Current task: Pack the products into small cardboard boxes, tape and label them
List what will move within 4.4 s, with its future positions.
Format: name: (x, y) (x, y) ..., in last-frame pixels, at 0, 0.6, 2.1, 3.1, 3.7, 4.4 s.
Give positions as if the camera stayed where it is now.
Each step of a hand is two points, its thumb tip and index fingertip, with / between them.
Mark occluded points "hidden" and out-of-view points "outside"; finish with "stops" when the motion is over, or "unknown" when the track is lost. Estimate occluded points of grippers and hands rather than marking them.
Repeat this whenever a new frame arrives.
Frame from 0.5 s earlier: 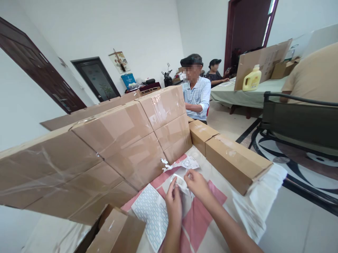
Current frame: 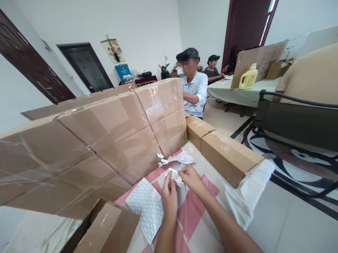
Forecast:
small cardboard box: (105, 229) (105, 229) (105, 229) (105, 229) outside outside
strip of clear tape: hidden hidden (185, 185) hidden outside outside
left hand: (172, 178)/(172, 172) (183, 184)/(167, 170) (184, 182)/(169, 169) outside outside outside
right hand: (179, 172)/(180, 177) (176, 176)/(178, 179) (188, 184)/(195, 191) (150, 206)/(151, 198) (85, 232)/(75, 236) (84, 231)/(75, 239)

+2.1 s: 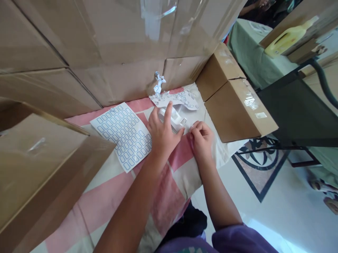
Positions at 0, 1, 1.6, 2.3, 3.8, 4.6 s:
small cardboard box: (45, 169) (45, 169) (18, 177) (4, 178) outside hidden
white paper sheet with stuck-on labels: (175, 99) (175, 99) (175, 99) (175, 99) (190, 97) (197, 115)
right hand: (189, 128)/(196, 137) (153, 142)/(153, 131) outside outside (199, 111)/(199, 114) (212, 130)/(207, 132)

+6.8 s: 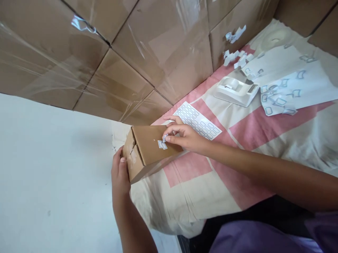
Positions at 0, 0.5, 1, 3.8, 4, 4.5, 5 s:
small cardboard box: hidden hidden hidden (127, 94) (126, 96) (121, 124) (111, 183)
yellow product box: hidden hidden hidden (136, 104) (131, 97) (137, 134) (147, 204)
small white label sticker: (164, 139) (159, 147) (160, 141) hidden hidden hidden hidden
left hand: (123, 156)/(126, 146) (120, 161)/(124, 149) (124, 163)/(123, 149) unknown
right hand: (162, 139)/(163, 140) (160, 148)/(159, 148) (162, 142)/(159, 141) (105, 91)/(111, 88) (113, 98)/(114, 94) unknown

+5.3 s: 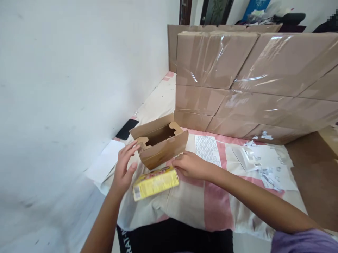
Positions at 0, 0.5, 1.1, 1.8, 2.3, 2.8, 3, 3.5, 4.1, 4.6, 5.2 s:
small cardboard box: (160, 142) (164, 140) (185, 165) (190, 169) (194, 168) (190, 159) (189, 158) (189, 160) (190, 164) (191, 165) (188, 166)
yellow product box: (156, 183) (157, 189) (173, 151) (177, 161) (185, 163) (188, 162) (189, 167) (185, 161) (185, 161) hidden hidden
left hand: (138, 159)/(141, 145) (162, 159)/(160, 157) (166, 171)/(152, 170) (166, 171)/(165, 173) (169, 178)/(165, 179) (169, 171)/(158, 157) (167, 173)/(160, 160) (175, 169)/(171, 155) (174, 174)/(175, 161) (176, 165)/(169, 148) (173, 165)/(171, 147)
right hand: (180, 165)/(176, 167) (152, 209)/(141, 195) (190, 162)/(177, 148) (188, 165)/(176, 160) (189, 173)/(176, 161) (185, 165)/(177, 159) (186, 161)/(180, 151) (219, 141)/(206, 148) (205, 184)/(212, 184) (231, 187)/(214, 177) (222, 181)/(231, 158)

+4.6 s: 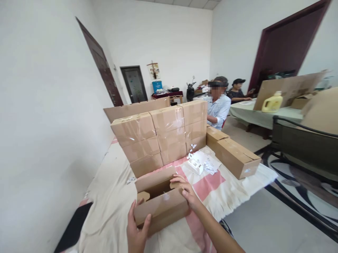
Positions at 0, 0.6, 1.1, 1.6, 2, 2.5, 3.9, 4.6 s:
small cardboard box: (161, 202) (160, 205) (161, 205) (161, 205) (161, 204) (157, 193) (145, 194) (145, 194)
left hand: (147, 211)/(136, 200) (143, 212)/(136, 198) (142, 207)/(133, 195) (142, 210)/(147, 203) (141, 209)/(146, 200) (146, 201)/(142, 196) (198, 174)/(186, 162) (197, 170)/(184, 163)
right hand: (182, 191)/(175, 194) (180, 193)/(178, 173) (182, 193)/(177, 172) (181, 191)/(176, 188) (182, 190)/(175, 180) (173, 180)/(166, 176) (194, 167)/(195, 170) (196, 169)/(202, 172)

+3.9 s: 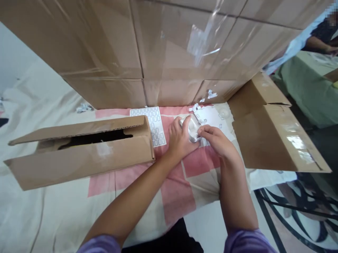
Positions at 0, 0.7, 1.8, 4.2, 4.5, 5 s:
small cardboard box: (84, 151) (84, 151) (84, 151) hidden (111, 142) (116, 142)
strip of clear tape: hidden (201, 134) (198, 137) hidden (100, 153) (99, 142)
left hand: (198, 141)/(189, 117) (198, 135)/(184, 117) (197, 136)/(185, 117) (130, 169)/(136, 174) (100, 151)/(104, 151) (88, 137)/(92, 137)
right hand: (197, 132)/(198, 135) (199, 135)/(206, 143) (194, 136)/(199, 139) unknown

